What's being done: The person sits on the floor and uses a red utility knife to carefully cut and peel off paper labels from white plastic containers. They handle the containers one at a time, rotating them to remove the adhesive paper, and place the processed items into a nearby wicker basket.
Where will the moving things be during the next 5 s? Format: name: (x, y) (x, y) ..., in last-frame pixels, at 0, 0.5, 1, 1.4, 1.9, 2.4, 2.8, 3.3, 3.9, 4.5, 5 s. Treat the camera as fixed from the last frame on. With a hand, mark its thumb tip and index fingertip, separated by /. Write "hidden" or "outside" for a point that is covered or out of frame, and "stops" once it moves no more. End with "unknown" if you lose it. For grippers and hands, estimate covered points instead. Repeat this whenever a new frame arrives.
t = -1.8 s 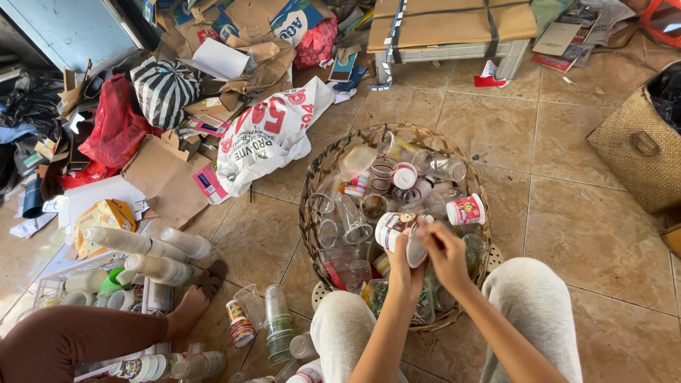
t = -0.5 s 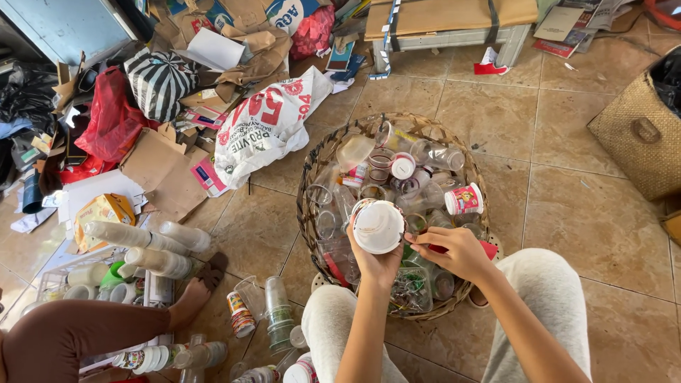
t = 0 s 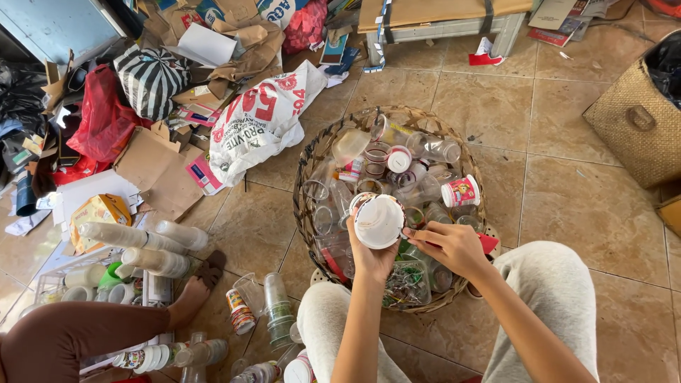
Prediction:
white plastic cup with brown printed label: (377, 219) (377, 220) (378, 227) (379, 236) (380, 250) (344, 238) (343, 232) (395, 255) (398, 266) (386, 278) (386, 282)
red utility knife: (458, 243) (455, 242) (458, 237) (457, 235) (455, 238) (440, 265) (440, 255) (440, 237) (444, 284) (429, 291) (445, 307)
left hand: (350, 209)/(375, 206) (353, 210)/(373, 209) (360, 208)/(379, 214) (367, 216)/(381, 226) (375, 225)/(384, 239) (336, 222)/(332, 235) (359, 224)/(327, 227) (414, 265)/(378, 242) (408, 282)/(390, 255) (402, 285)/(384, 275) (379, 266)/(394, 252)
right hand: (414, 237)/(411, 238) (415, 234)/(405, 231) (418, 233)/(409, 230) (421, 236)/(412, 232) (417, 248)/(409, 244) (401, 276)/(397, 274) (411, 259)/(413, 257) (426, 239)/(429, 237) (422, 276)/(427, 254) (415, 283)/(416, 262) (397, 304)/(390, 277)

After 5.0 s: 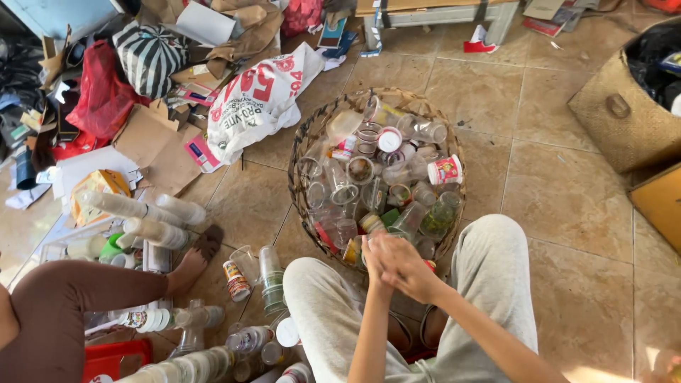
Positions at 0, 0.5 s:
left hand: (368, 237)/(382, 224) (377, 229)/(400, 214)
right hand: (383, 269)/(377, 245) (399, 245)/(388, 221)

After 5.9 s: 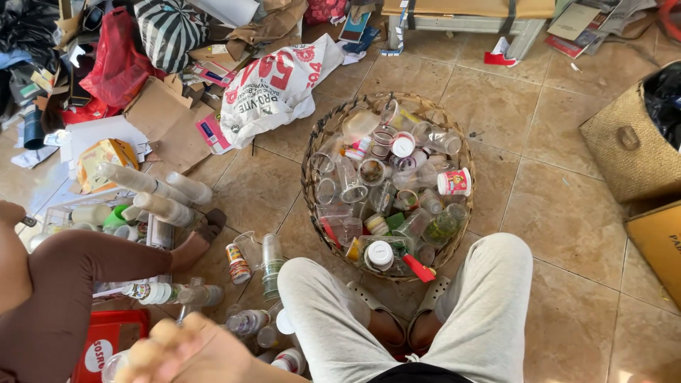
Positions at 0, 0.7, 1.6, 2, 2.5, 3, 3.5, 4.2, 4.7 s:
white plastic cup with brown printed label: (379, 255) (393, 250) (354, 225) (363, 235) (375, 238) (394, 239) (391, 242) (399, 240) (398, 242)
red utility knife: (418, 268) (423, 258) (432, 231) (398, 239) (405, 259) (427, 256) (419, 260) (430, 271) (425, 260)
left hand: (340, 325)/(332, 295) (412, 248)/(401, 229) (345, 212)/(339, 205) (328, 226)/(349, 213) (354, 233)/(379, 216) (389, 242)/(402, 225) (377, 241)/(392, 225) (384, 235)/(406, 228) (387, 240)/(405, 232)
right hand: (205, 308)/(200, 309) (422, 255)/(418, 244) (426, 238)/(420, 229) (394, 250)/(390, 219) (398, 265)/(391, 243) (413, 261)/(416, 239) (408, 268)/(405, 249) (420, 276)/(410, 263) (415, 264)/(408, 250)

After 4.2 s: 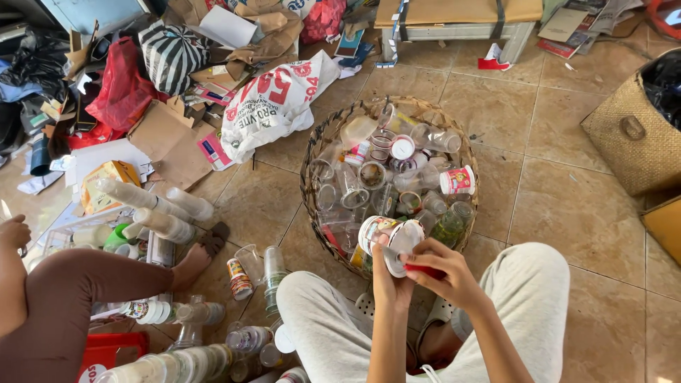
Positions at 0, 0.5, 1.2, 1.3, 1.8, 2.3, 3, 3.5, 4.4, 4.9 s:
white plastic cup with brown printed label: (392, 242) (391, 244) (394, 243) (392, 243) (387, 245) (386, 243) (396, 251) (377, 261) (378, 253) (389, 252)
red utility knife: (420, 268) (416, 258) (429, 260) (427, 263) (427, 245) (419, 257) (432, 237) (451, 266) (464, 269) (463, 268)
left hand: (377, 237)/(399, 230) (380, 242)/(399, 235) (383, 241)/(397, 234) (378, 240)/(395, 232) (388, 239)/(381, 234) (381, 238)/(384, 231) (396, 238)/(391, 238) (392, 259)/(354, 252) (395, 254)/(354, 246) (408, 254)/(369, 242)
right hand: (411, 273)/(400, 261) (406, 262)/(399, 248) (415, 264)/(406, 252) (414, 267)/(405, 256) (414, 245)/(408, 232) (406, 260)/(401, 249) (422, 238)/(419, 229) (445, 245)/(443, 235) (463, 244)/(461, 236) (461, 244)/(459, 238)

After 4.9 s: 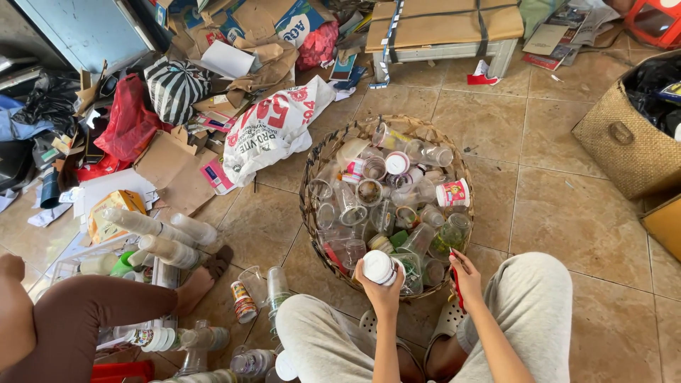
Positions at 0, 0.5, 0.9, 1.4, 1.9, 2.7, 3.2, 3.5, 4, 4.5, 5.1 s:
white plastic cup with brown printed label: (382, 269) (399, 279) (373, 259) (359, 258) (368, 258) (369, 258) (366, 257) (376, 260) (389, 264) (393, 260) (404, 258)
red utility knife: (456, 281) (454, 279) (447, 283) (425, 279) (432, 284) (432, 284) (433, 282) (438, 279) (466, 265) (438, 280) (441, 286)
left hand: (401, 270)/(361, 260) (415, 290)/(385, 265) (373, 252)/(357, 253) (330, 254)/(353, 243) (340, 252)/(361, 243) (352, 253)/(366, 243) (346, 254)/(363, 244) (349, 253)/(373, 246) (365, 247)/(390, 249) (371, 242)/(397, 240) (405, 258)/(407, 256)
right hand: (453, 257)/(451, 250) (451, 253)/(449, 250) (445, 255)/(441, 250) (407, 277)/(401, 273) (406, 279)/(414, 286) (405, 271)/(410, 279) (403, 273)/(410, 279) (413, 267)/(417, 276) (443, 255)/(452, 268) (413, 274)/(419, 280) (408, 273)/(427, 290)

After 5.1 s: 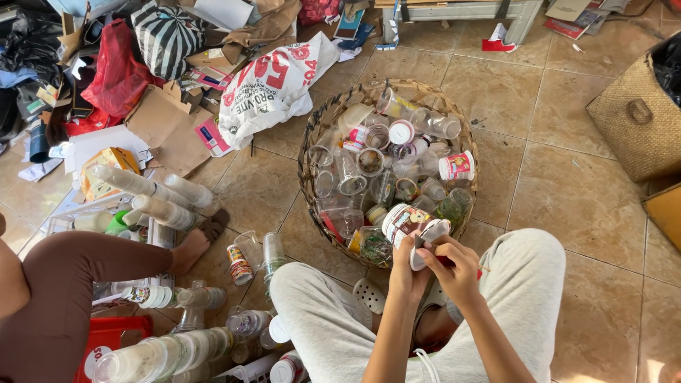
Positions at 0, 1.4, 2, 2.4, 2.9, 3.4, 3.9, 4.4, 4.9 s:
white plastic cup with brown printed label: (413, 231) (400, 231) (402, 230) (395, 239) (355, 234) (355, 235) (404, 235) (412, 240) (419, 241)
red utility knife: (450, 261) (450, 249) (455, 251) (491, 233) (425, 251) (440, 246) (457, 260) (464, 268) (470, 269)
left hand: (414, 231)/(416, 229) (420, 229)/(386, 222) (423, 231)/(390, 222) (408, 240)/(384, 227) (346, 230)/(354, 227) (339, 232)/(353, 227) (391, 224)/(410, 219) (403, 238)/(423, 232) (415, 245)/(425, 233)
right hand: (417, 247)/(435, 264) (425, 237)/(435, 257) (431, 230)/(439, 252) (492, 207)/(492, 228) (406, 245)/(408, 243) (427, 232)/(431, 227) (434, 249)/(433, 238) (425, 257)/(423, 254) (433, 250)/(431, 252)

